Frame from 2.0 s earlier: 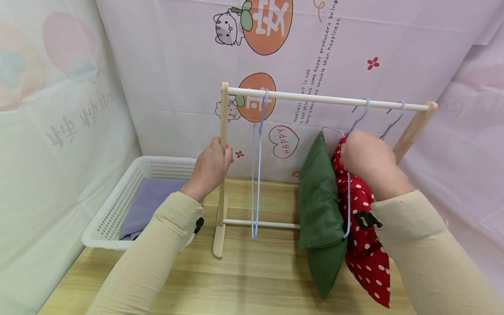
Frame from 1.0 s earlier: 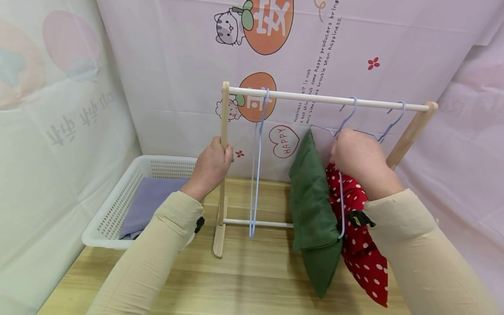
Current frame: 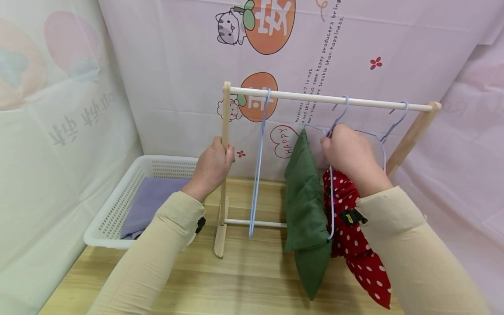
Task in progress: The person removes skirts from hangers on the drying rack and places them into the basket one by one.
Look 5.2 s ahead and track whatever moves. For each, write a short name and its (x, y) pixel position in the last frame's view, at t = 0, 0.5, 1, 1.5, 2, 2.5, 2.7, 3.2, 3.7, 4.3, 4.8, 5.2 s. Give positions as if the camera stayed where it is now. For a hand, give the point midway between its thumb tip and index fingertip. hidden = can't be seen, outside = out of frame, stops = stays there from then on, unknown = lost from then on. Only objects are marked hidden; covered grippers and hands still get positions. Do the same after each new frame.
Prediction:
green skirt: (306, 212) (301, 212) (297, 211) (293, 211) (289, 210) (286, 210) (285, 210) (286, 210) (287, 209) (284, 209) (279, 209) (277, 209)
light blue wire hanger: (331, 175) (326, 175) (319, 175) (315, 175) (311, 175) (308, 175) (307, 175) (307, 175) (307, 175) (304, 176) (299, 175) (296, 175)
right hand: (334, 143) (323, 139) (315, 136) (311, 135) (308, 135) (301, 135) (300, 136) (299, 135) (299, 136) (297, 135) (292, 136) (288, 135)

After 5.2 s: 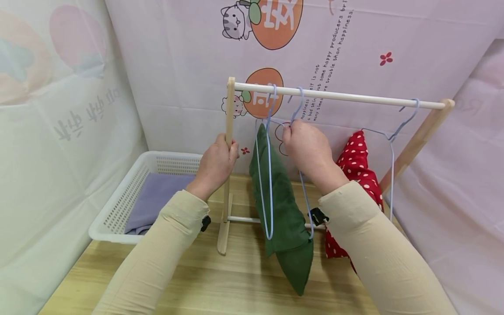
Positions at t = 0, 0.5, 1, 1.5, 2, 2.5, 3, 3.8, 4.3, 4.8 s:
left hand: (239, 143) (240, 144) (233, 139) (248, 157) (257, 181) (259, 194) (262, 199) (258, 193) (254, 188) (255, 186)

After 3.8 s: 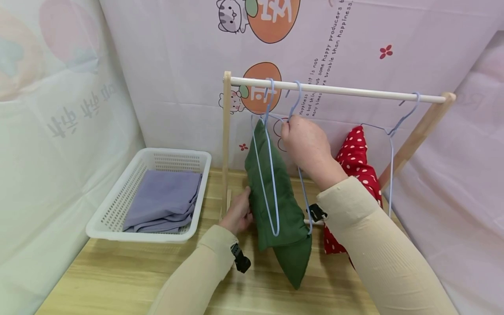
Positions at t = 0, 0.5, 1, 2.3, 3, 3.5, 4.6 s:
left hand: (256, 190) (252, 185) (253, 183) (253, 184) (254, 190) (255, 193) (249, 198)

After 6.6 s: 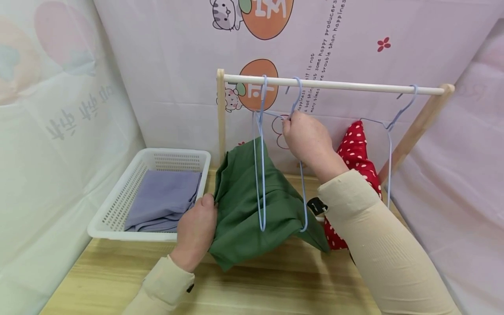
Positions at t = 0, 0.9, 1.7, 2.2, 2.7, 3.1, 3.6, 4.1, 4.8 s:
green skirt: (257, 207) (253, 207) (251, 210) (248, 210) (246, 210) (242, 209) (236, 209) (223, 215) (198, 245)
light blue wire hanger: (302, 168) (305, 168) (309, 168) stops
left hand: (217, 205) (204, 205) (194, 208) (188, 209) (181, 209) (174, 206) (164, 202) (155, 199) (154, 192)

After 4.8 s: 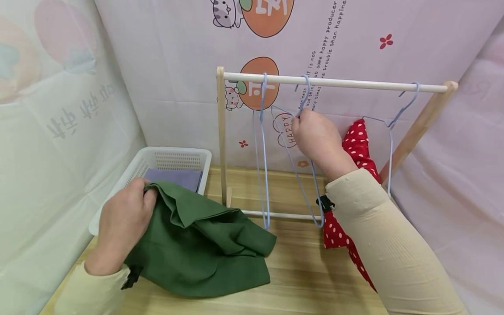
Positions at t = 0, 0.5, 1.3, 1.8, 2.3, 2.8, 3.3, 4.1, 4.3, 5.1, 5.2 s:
green skirt: (198, 243) (193, 239) (189, 231) (184, 237) (181, 238) (180, 236) (188, 231) (203, 228) (202, 228) (199, 231) (200, 231)
left hand: (154, 191) (159, 182) (169, 164) (182, 146) (183, 142) (189, 150) (194, 153) (204, 160) (205, 174) (204, 181) (204, 180)

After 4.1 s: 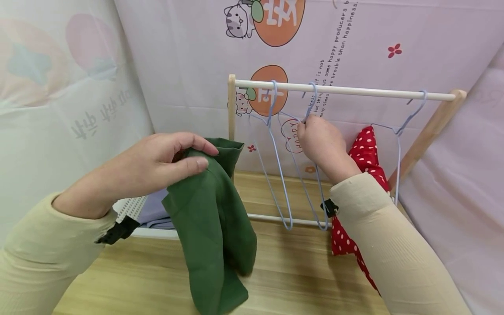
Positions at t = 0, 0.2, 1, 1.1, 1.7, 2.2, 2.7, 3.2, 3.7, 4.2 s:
green skirt: (213, 223) (212, 223) (209, 227) (209, 227) (213, 225) (216, 223) (220, 219) (214, 217) (208, 213) (201, 214)
left hand: (215, 160) (216, 173) (215, 180) (215, 179) (215, 169) (212, 157) (210, 142) (215, 136) (217, 133) (211, 142)

